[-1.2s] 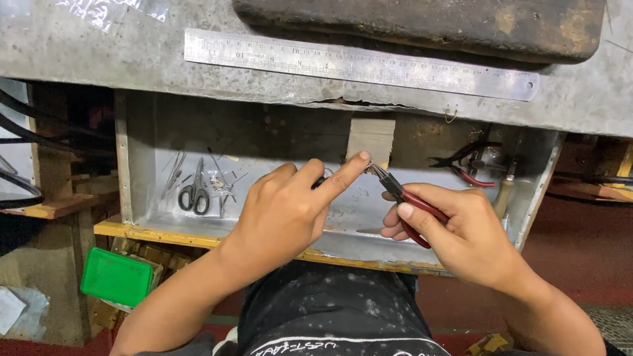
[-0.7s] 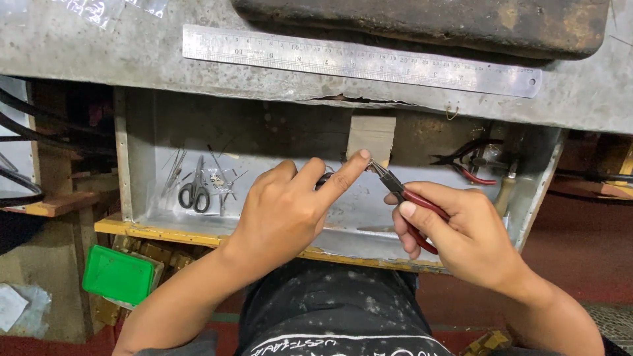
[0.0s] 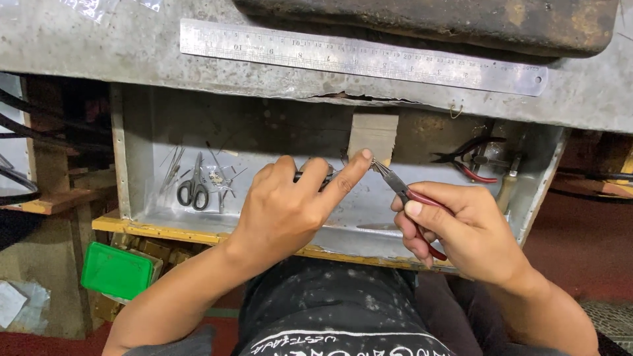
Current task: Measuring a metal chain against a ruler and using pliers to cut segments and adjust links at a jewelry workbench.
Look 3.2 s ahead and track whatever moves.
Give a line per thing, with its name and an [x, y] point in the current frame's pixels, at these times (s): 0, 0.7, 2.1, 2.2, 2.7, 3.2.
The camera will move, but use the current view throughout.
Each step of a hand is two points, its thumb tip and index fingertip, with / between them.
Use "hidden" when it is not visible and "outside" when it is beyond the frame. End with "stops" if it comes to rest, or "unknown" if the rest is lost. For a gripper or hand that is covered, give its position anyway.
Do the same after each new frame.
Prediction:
red-handled pliers: [408, 196] [411, 195] hidden hidden hidden [444, 227]
black-handled pliers: [324, 175] [321, 175] [352, 231] [339, 220] [243, 185] [150, 151]
thin metal chain: [372, 163] [370, 162] [362, 201] [370, 205] [347, 213] [497, 186]
left hand: [309, 170]/[368, 152] [308, 183]/[363, 153] [315, 235]/[369, 203] [297, 230]/[354, 192] [218, 131]/[217, 111] [287, 185]/[298, 185]
right hand: [405, 203]/[397, 220] [414, 208]/[399, 218] [383, 220]/[384, 207] [387, 210]/[389, 201] [407, 213]/[407, 202] unknown

